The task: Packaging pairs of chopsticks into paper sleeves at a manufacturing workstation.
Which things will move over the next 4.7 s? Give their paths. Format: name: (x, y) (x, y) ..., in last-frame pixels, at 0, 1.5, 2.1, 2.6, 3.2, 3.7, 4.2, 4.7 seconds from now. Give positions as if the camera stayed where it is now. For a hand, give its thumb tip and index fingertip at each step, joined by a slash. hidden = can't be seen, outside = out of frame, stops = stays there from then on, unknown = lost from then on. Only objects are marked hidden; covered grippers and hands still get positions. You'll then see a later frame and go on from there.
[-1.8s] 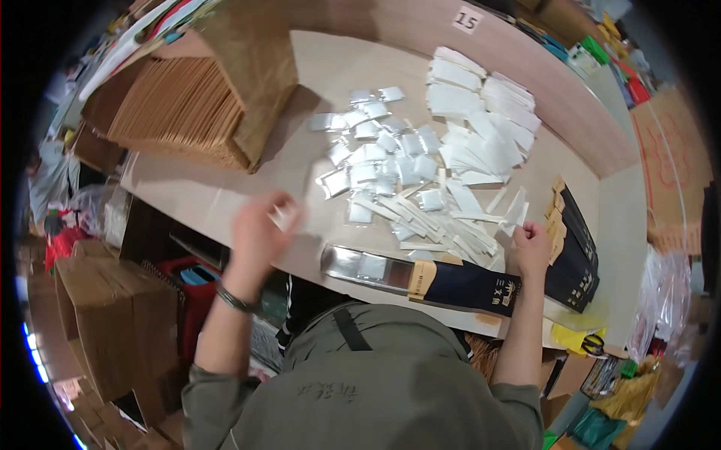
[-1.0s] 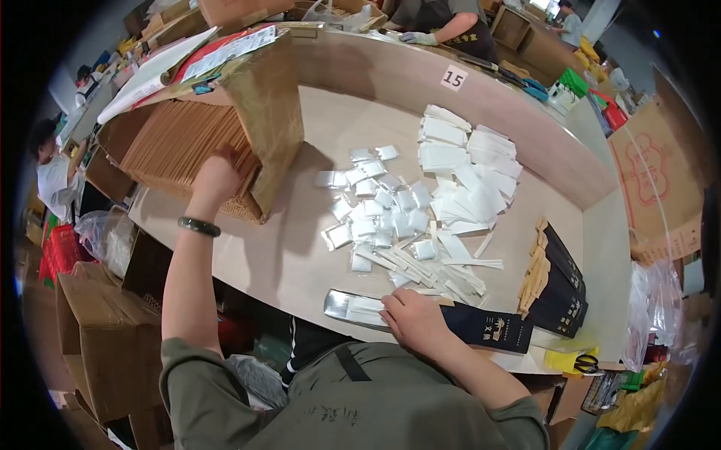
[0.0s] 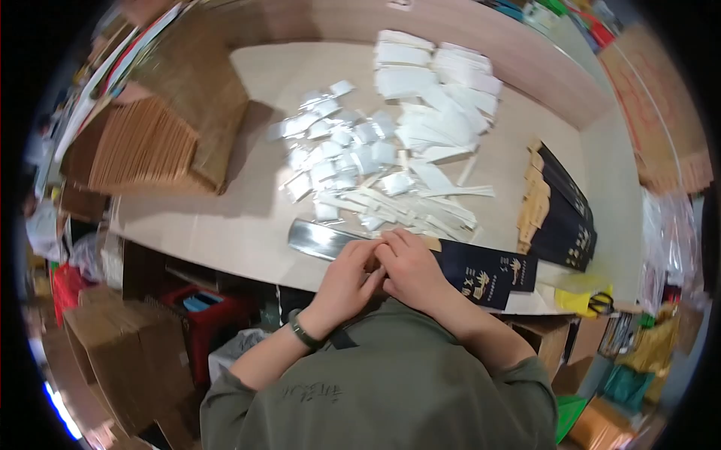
pair of wooden chopsticks: hidden hidden hidden hidden hidden (160, 178) (329, 248) (365, 255)
white folded napkin: hidden hidden hidden hidden (427, 177) (342, 213) (340, 262) hidden
small clear plastic packet: hidden hidden (320, 143) (344, 249) (346, 265) (346, 265) hidden hidden
left hand: (372, 271)/(370, 246) (340, 231)/(332, 195) (321, 155)/(324, 147) (336, 251)/(337, 237) (180, 167)/(180, 162) (184, 231)/(187, 226) (274, 256)/(273, 256) (353, 260)/(353, 249)
right hand: (380, 280)/(378, 252) (429, 208)/(431, 201) (438, 188)/(442, 187) (445, 175)/(451, 176) (438, 193)/(441, 190) (373, 230)/(376, 224) (370, 278)/(374, 263) (386, 284)/(390, 261)

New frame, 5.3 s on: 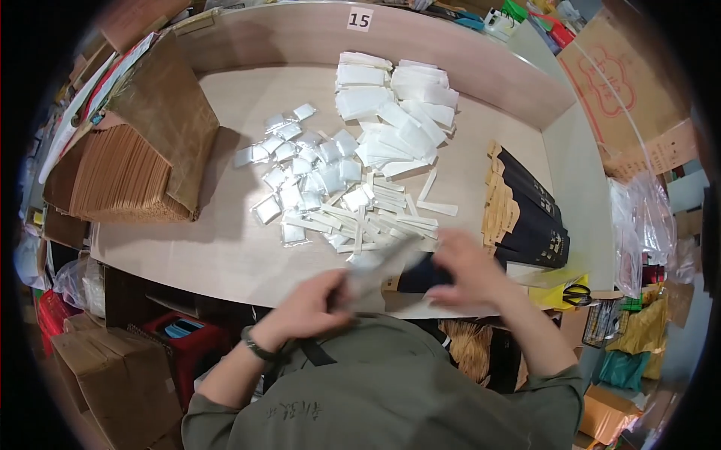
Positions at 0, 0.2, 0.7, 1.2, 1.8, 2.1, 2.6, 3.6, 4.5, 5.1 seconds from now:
metal scoop: (381, 264) (425, 312) (340, 284) (354, 277) (352, 278) (352, 275) (330, 274) (330, 274) (330, 274) (325, 258)
navy paper sleeve: (428, 276) (454, 273) (452, 273) (430, 273) (430, 273) (430, 273) (430, 273) (430, 273) (431, 275) hidden
pair of wooden chopsticks: hidden hidden hidden hidden hidden hidden hidden (113, 182) (347, 259) hidden
white folded napkin: hidden hidden hidden hidden hidden hidden (411, 162) (329, 271) hidden hidden
small clear plastic packet: hidden hidden hidden (328, 152) (319, 278) (326, 274) (324, 275) hidden hidden hidden
left hand: (347, 317)/(348, 287) (374, 330)/(379, 306) (311, 304)/(312, 267) (350, 180)/(336, 161) (317, 274)/(313, 260) (322, 279)/(315, 258) (152, 180)/(152, 179) (133, 227)/(135, 220) (336, 268)/(336, 254) (296, 280)/(288, 256)
right hand: (434, 282)/(440, 254) (392, 294)/(392, 268) (381, 274)/(387, 276) (428, 223)/(434, 219) (437, 211)/(446, 207) (422, 185)/(428, 178) (422, 168)/(426, 170) (348, 284)/(357, 279) (371, 291)/(375, 268) (501, 239)/(513, 192)

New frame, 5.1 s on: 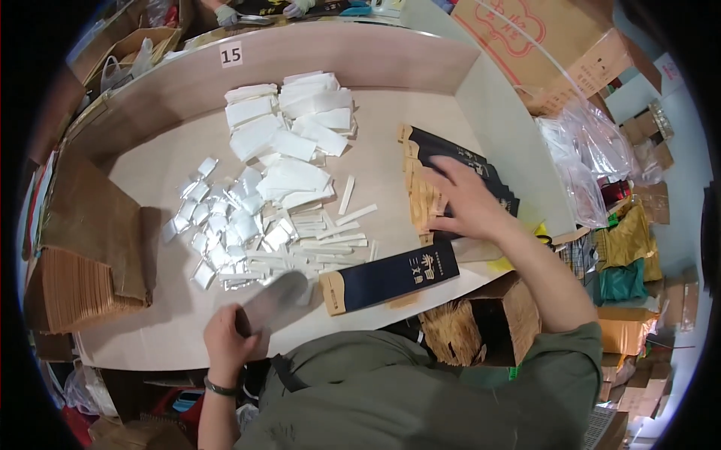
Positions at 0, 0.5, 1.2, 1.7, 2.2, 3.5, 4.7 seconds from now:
metal scoop: (274, 300) (270, 308) (312, 273) (287, 308) (285, 305) (238, 325) (238, 325)
stack of navy paper sleeves: (456, 183) (414, 129) (413, 120) stops
navy paper sleeve: (389, 278) (389, 278) (385, 274) (387, 276) (387, 276) (343, 300) (343, 300)
left hand: (256, 330)/(239, 311) (265, 337)/(241, 319) (303, 319)/(294, 303) (275, 341)/(258, 306) (275, 339)/(258, 301) (198, 279)/(189, 279) (84, 285)/(84, 281)
right hand: (437, 227)/(433, 177) (448, 164)/(443, 113) (333, 304)/(354, 292) (326, 289)/(335, 289) (326, 287)/(336, 284) (370, 227)/(370, 221) (276, 319)/(278, 311)

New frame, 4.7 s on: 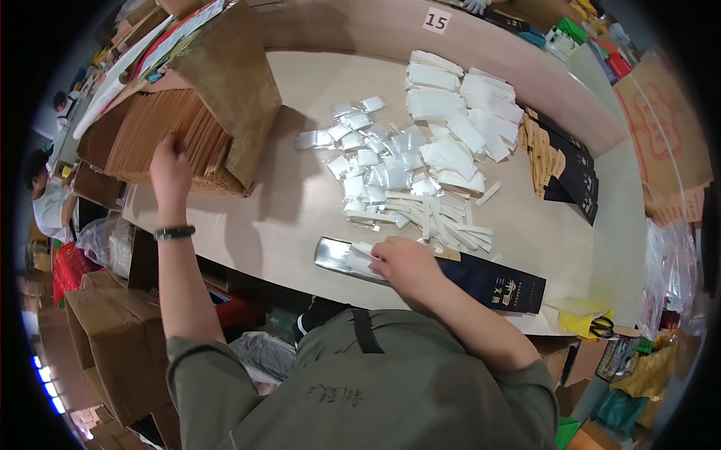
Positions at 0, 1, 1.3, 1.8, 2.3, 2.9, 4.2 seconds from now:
metal scoop: (355, 260) (355, 260) (406, 249) (429, 254) (395, 265) (378, 251) (378, 251)
navy paper sleeve: (479, 281) (476, 292) (527, 253) (566, 223) stops
navy paper sleeve: hidden hidden (482, 283) (501, 287) (478, 278) (463, 281) (463, 281)
small clear plastic packet: hidden hidden hidden hidden hidden (379, 177) (369, 261)
left hand: (180, 141)/(181, 138) (400, 285)/(399, 255) (356, 272)/(351, 245) (386, 293)/(386, 265) (381, 289)/(389, 245) (380, 187)/(370, 187) (245, 389)/(241, 388)
right hand: (376, 269)/(381, 263) (406, 291)/(409, 266) (466, 257)/(473, 258) (436, 284)/(448, 268) (416, 262)/(422, 262) (493, 204)/(495, 203) (475, 196)/(479, 196)

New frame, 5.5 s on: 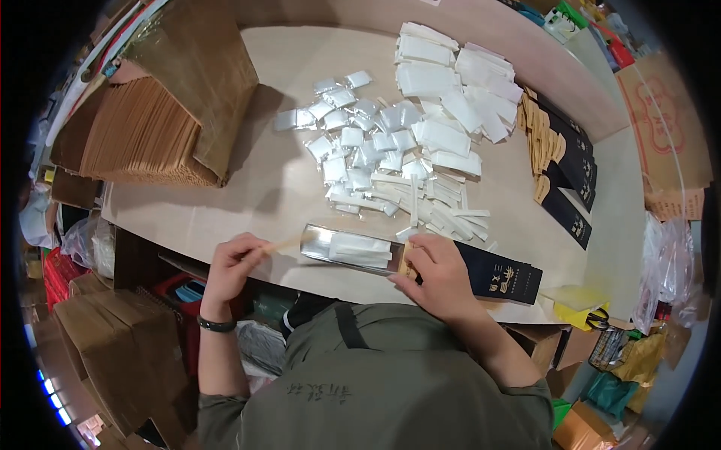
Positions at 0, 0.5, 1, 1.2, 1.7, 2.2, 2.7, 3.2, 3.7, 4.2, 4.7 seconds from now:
metal scoop: (358, 250) (358, 250) (400, 241) (432, 224) (402, 248) (367, 250) stops
navy paper sleeve: (475, 272) (459, 271) (509, 251) (566, 229) stops
navy paper sleeve: hidden hidden hidden (481, 258) (496, 281) (470, 273) (470, 273) (470, 273) (470, 273) (474, 273) (467, 271)
pair of wooden chopsticks: (287, 242) (367, 241) hidden hidden hidden hidden hidden hidden hidden hidden hidden
pair of wooden chopsticks: hidden hidden hidden hidden hidden hidden hidden hidden hidden (236, 171) (391, 246)
white folded napkin: hidden hidden hidden hidden hidden hidden hidden (438, 135) (357, 244) (358, 247) hidden
small clear plastic packet: hidden hidden hidden hidden hidden hidden (317, 181) (349, 245) hidden hidden hidden
left hand: (256, 246)/(261, 243) (344, 239)/(341, 231) (348, 240)/(343, 231) (394, 280)/(384, 257) (372, 272)/(365, 247) (350, 215)/(344, 176) (327, 185)/(321, 173) (342, 242)/(335, 219) (183, 122)/(186, 120) (223, 223)/(229, 215) (384, 263)/(386, 253)
right hand: (398, 277)/(409, 260) (394, 273)/(399, 245) (449, 249)/(447, 240) (481, 265)/(489, 242) (428, 262)/(436, 261) (444, 233)/(447, 233) (473, 224)/(479, 221) (455, 147)/(456, 145) (374, 249)/(383, 248) (387, 268)/(396, 250) (397, 283)/(406, 262)

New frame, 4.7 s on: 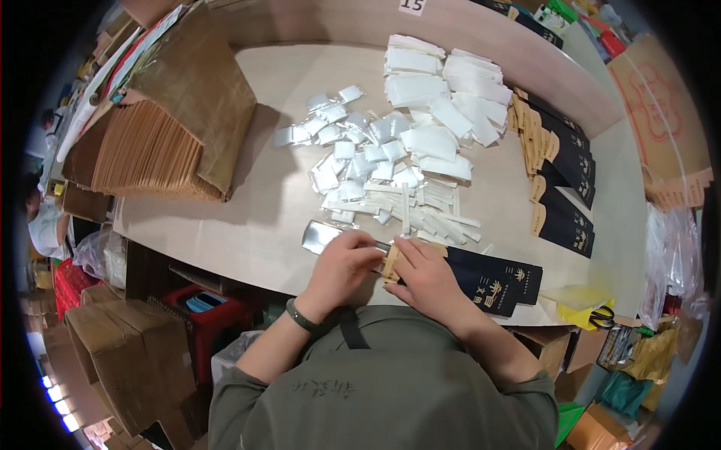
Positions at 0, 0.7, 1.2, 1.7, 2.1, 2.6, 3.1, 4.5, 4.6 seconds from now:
metal scoop: (336, 240) (379, 224) (394, 241) (354, 266) stops
navy paper sleeve: (460, 276) (558, 238) (565, 233) stops
navy paper sleeve: hidden (482, 276) (492, 279) (459, 279) (459, 279) (459, 279) (459, 279) (459, 279) (471, 280)
pair of wooden chopsticks: hidden hidden hidden hidden hidden hidden hidden (366, 195) (352, 219)
white folded napkin: hidden hidden hidden hidden hidden (432, 153) (451, 198) (344, 256) (351, 256)
small clear plastic packet: hidden hidden hidden hidden (288, 139) (347, 244) (355, 258) hidden hidden
left hand: (378, 271)/(380, 261) (351, 267)/(338, 245) (355, 267)/(347, 246) (347, 240)/(342, 210) (296, 161)/(293, 146) (338, 247)/(337, 236) (180, 153)/(172, 148) (314, 216)/(312, 221) (300, 233)/(298, 238)
right hand: (391, 290)/(399, 269) (501, 225)/(514, 222) (424, 268)/(441, 271) (427, 240)/(430, 239) (462, 221)/(463, 219) (443, 156)/(445, 155) (459, 202)/(470, 203) (362, 273)/(371, 258) (372, 283)/(383, 264)

